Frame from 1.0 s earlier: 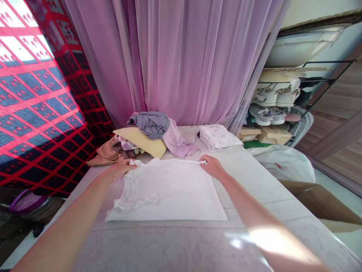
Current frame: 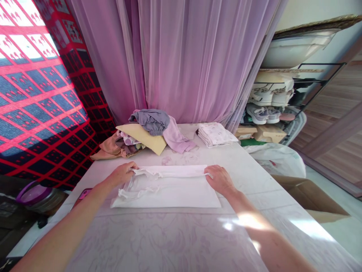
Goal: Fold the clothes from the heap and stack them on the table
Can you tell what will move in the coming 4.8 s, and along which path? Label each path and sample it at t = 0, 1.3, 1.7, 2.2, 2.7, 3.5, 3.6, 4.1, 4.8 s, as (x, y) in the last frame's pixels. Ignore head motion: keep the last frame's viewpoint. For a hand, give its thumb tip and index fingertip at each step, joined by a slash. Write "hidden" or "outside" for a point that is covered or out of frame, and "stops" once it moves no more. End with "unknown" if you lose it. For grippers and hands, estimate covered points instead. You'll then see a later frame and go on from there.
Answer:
left hand: (131, 174)/(137, 171) (123, 175)/(133, 171) (165, 178)/(164, 169) (152, 172)/(153, 165) unknown
right hand: (210, 176)/(204, 175) (213, 176)/(204, 176) (182, 177)/(181, 167) (194, 177)/(194, 168) unknown

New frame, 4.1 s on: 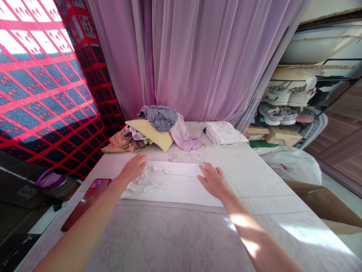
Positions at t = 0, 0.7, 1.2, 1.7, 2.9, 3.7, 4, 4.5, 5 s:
white ruffled top: (174, 182) (174, 182) (174, 182) (175, 181) (170, 182) (169, 179) (154, 179) (146, 179) (144, 179)
left hand: (144, 163)/(147, 159) (156, 169)/(153, 162) (169, 176)/(168, 167) (184, 187)/(183, 176) (211, 177)/(212, 174) (173, 167)/(172, 163) (147, 169)/(147, 164) (133, 174)/(132, 164) (134, 170)/(133, 159)
right hand: (199, 175)/(199, 166) (199, 175)/(199, 166) (208, 170)/(204, 164) (218, 176)/(215, 171) (212, 169)/(208, 166) (213, 175)/(207, 173) (208, 178)/(202, 177) (203, 180)/(199, 179) (158, 180)/(156, 170)

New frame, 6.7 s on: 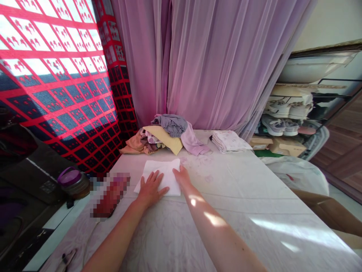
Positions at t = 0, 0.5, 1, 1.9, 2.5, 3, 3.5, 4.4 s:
white ruffled top: (162, 175) (196, 149) (181, 180) (185, 180) (186, 181) (182, 180) stops
left hand: (167, 187)/(163, 175) (161, 182)/(158, 172) (161, 180)/(161, 174) (176, 163)/(177, 160) (181, 172)/(182, 165) (185, 183)/(183, 173) (158, 178)/(158, 178) (160, 176)/(161, 173)
right hand: (172, 169)/(171, 168) (191, 138)/(187, 134) (184, 178)/(184, 179) (205, 174)/(204, 170) (208, 172)/(205, 168) (192, 180)/(191, 173) (189, 184)/(186, 174) (183, 190)/(181, 180)

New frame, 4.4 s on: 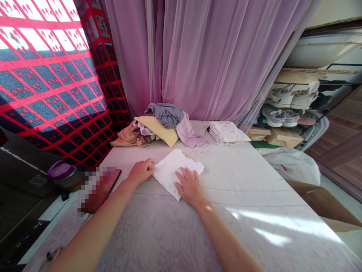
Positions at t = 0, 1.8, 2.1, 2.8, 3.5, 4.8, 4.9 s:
white ruffled top: (174, 172) (177, 170) (189, 167) (229, 127) (223, 124) (228, 126) (228, 126)
left hand: (153, 169)/(154, 165) (166, 168)/(165, 165) (186, 181)/(186, 177) (163, 166)/(161, 160) stops
right hand: (176, 182)/(175, 173) (185, 179)/(186, 168) (185, 166)/(182, 173) (233, 128)/(230, 128) (225, 126)/(224, 124) (238, 137)/(233, 132) (239, 138)/(232, 133)

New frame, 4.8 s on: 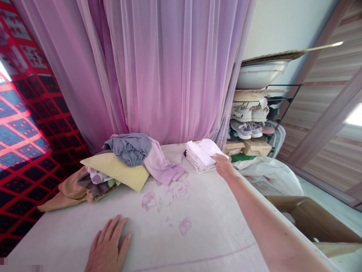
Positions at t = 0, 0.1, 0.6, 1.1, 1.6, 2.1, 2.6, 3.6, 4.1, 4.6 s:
yellow shirt: (120, 170) (120, 170) (120, 170) (120, 170) (120, 170) (120, 170) (120, 170) (120, 170) (125, 175) (125, 170)
left hand: (126, 236)/(124, 221) (126, 236)/(124, 221) (126, 236)/(124, 221) (127, 233)/(126, 219) (129, 233)/(127, 216) (129, 243)/(126, 222) (128, 247)/(126, 226) (129, 179)/(127, 185) (145, 188)/(141, 192) (126, 160)/(125, 163)
right hand: (218, 162)/(211, 157) (219, 164)/(211, 158) (196, 158)/(199, 154) (183, 202)/(179, 196) (187, 234)/(180, 225) (189, 233)/(181, 226) (187, 230)/(181, 226) (185, 205)/(182, 202) stops

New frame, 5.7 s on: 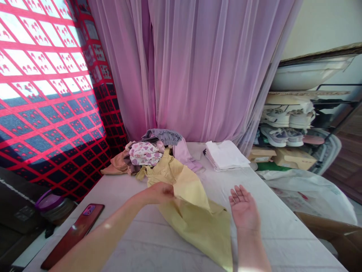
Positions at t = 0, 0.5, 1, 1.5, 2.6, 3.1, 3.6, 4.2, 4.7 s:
yellow shirt: (188, 206) (185, 204) (175, 220) (175, 218) (178, 206) (171, 207) (168, 211) (172, 210) hidden
left hand: (174, 199)/(176, 201) (150, 191)/(151, 191) (139, 203)/(142, 203) (169, 173)/(170, 174) (192, 172)/(193, 172) (143, 223)/(144, 220) (138, 246)/(126, 246) (130, 186)/(132, 183) unknown
right hand: (246, 192)/(239, 187) (211, 196)/(210, 191) (223, 189)/(220, 189) unknown

